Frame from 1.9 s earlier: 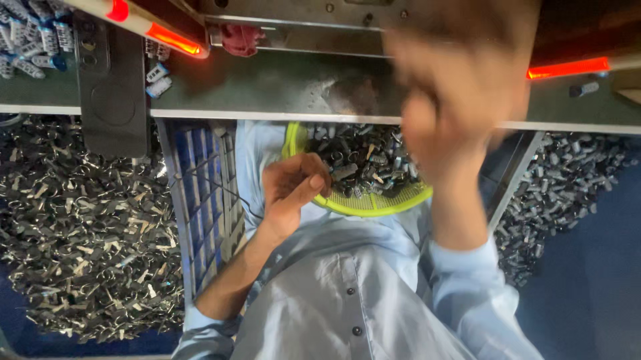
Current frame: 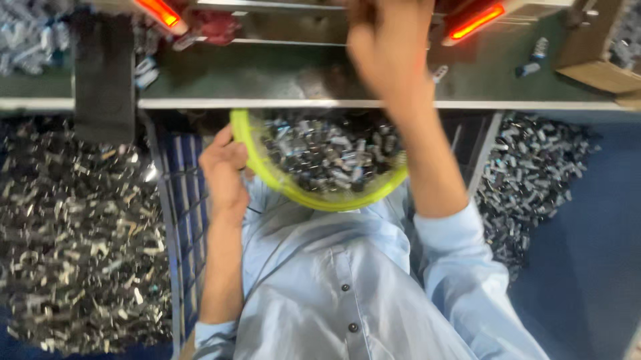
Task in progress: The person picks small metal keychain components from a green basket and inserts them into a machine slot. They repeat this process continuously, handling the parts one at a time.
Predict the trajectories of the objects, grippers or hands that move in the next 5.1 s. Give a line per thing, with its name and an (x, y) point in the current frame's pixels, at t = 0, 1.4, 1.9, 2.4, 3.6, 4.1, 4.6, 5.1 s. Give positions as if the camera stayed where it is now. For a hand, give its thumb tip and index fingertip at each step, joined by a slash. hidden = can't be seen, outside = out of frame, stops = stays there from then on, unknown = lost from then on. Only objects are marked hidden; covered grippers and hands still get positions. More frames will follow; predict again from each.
green plastic basket: (325, 155) (309, 134) stops
grey lock body with blue tip: hidden (331, 149) outside hidden hidden hidden hidden hidden
grey lock body with blue tip: hidden hidden (310, 135) (324, 139) (343, 133) hidden hidden hidden
left hand: (247, 146)/(243, 120) (308, 175)/(309, 158) (292, 149)/(297, 139) (286, 132)/(291, 128) (162, 195)/(213, 188) (324, 163)/(327, 152) (313, 163)/(318, 151) (314, 173)/(313, 156)
right hand: (362, 32)/(358, 25) (338, 150)/(352, 143) outside (361, 12)/outside (343, 125)/(359, 117) unknown

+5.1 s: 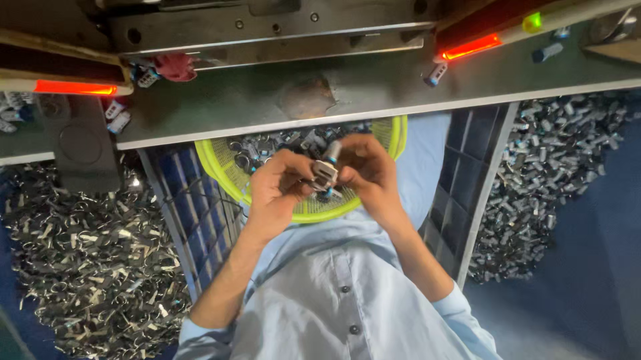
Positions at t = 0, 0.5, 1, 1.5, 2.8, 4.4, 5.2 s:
grey lock body with blue tip: (332, 154) (337, 172) (357, 162) (349, 149) outside hidden hidden
left hand: (311, 190)/(308, 175) (316, 186)/(314, 176) (303, 186)/(304, 179) (303, 165)/(312, 177) (288, 182)/(283, 168) (307, 166)/(308, 161) (318, 179)/(314, 169)
right hand: (338, 171)/(337, 148) (341, 173)/(343, 165) (358, 162)/(364, 150) (346, 149)/(360, 138) (307, 178)/(305, 166) outside (349, 169)/(345, 152)

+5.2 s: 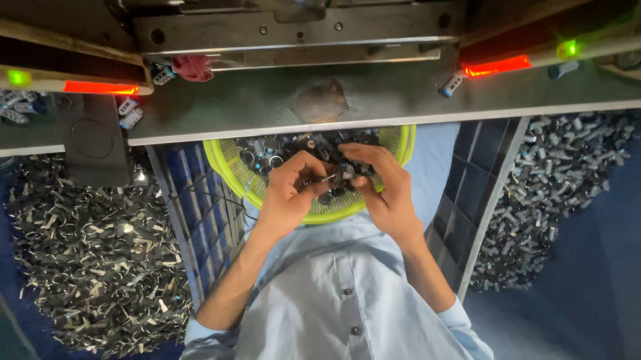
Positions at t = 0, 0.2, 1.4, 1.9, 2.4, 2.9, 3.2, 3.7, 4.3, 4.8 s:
grey lock body with blue tip: (346, 172) (339, 175) (367, 171) (379, 156) hidden hidden hidden hidden hidden hidden
grey lock body with blue tip: hidden hidden hidden hidden hidden hidden hidden (354, 176) (385, 164) (393, 163)
left hand: (325, 185)/(322, 175) (326, 184)/(322, 173) (249, 269)/(233, 253) (312, 200)/(311, 191) (345, 176)/(358, 159) (360, 165)/(366, 151) (320, 181)/(334, 168) (350, 185)/(345, 174) (315, 194)/(310, 185) (319, 163)/(324, 177)
right hand: (357, 177)/(354, 159) (354, 171)/(354, 166) (367, 166)/(381, 162) (371, 157)/(399, 141) unknown

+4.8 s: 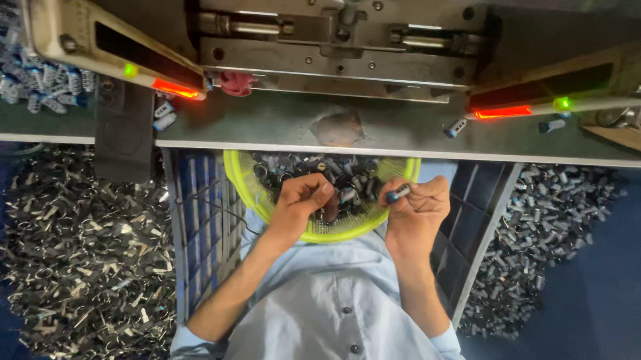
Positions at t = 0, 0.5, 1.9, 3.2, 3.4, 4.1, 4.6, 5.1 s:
grey lock body with blue tip: (398, 194) (368, 134) (342, 33) hidden hidden hidden hidden hidden
grey lock body with blue tip: hidden hidden hidden (372, 168) (380, 74) (345, 37) hidden hidden
left hand: (328, 186)/(331, 201) (301, 191)/(308, 206) (323, 194)/(322, 203) (209, 221)/(206, 191) (234, 194)/(273, 190) (330, 187)/(340, 166) (340, 203)/(345, 193) (337, 216)/(343, 208)
right hand: (392, 189)/(415, 190) (368, 130)/(390, 131) (364, 45)/(351, 25) (370, 165)/(392, 161) (387, 82)/(393, 74) (399, 165)/(415, 176) (372, 202)/(374, 189) (353, 211)/(371, 204)

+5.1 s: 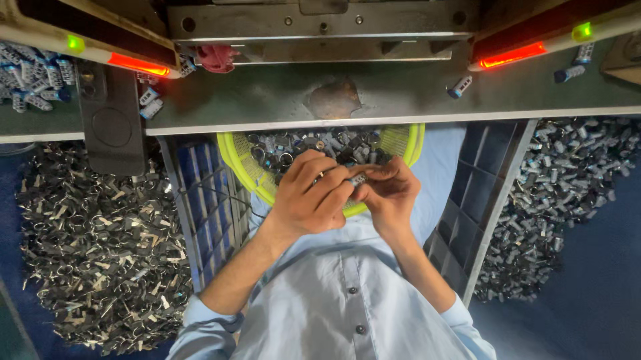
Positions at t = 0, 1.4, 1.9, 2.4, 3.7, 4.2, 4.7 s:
grey lock body with blue tip: (357, 180) (417, 167) (362, 64) hidden hidden hidden hidden
grey lock body with blue tip: hidden hidden (340, 185) (335, 170) (380, 162) hidden hidden
left hand: (340, 191)/(345, 182) (361, 183)/(362, 179) (349, 199)/(358, 183) (331, 179)/(342, 164) (337, 206)/(338, 202) (307, 169)/(310, 162) (300, 162)/(301, 155)
right hand: (357, 185)/(375, 177) (410, 168)/(434, 163) (382, 63)/(391, 66) outside (383, 158)/(391, 155) unknown

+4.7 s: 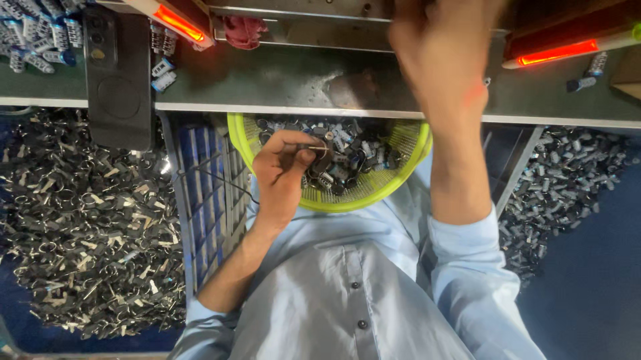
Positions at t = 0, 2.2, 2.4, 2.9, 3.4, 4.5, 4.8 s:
grey lock body with blue tip: hidden hidden (350, 171) (364, 174) (374, 153) hidden hidden
left hand: (310, 151)/(312, 145) (354, 169)/(351, 162) (343, 176)/(349, 164) (357, 173)/(365, 161) (336, 173)/(336, 147) (313, 165)/(318, 159) (300, 153)/(298, 146)
right hand: (411, 4)/outside (411, 54)/(408, 43) (389, 145)/(394, 141) (364, 170)/(367, 161) (370, 158)/(388, 144) (377, 128)/(367, 122) (391, 163)/(388, 154)

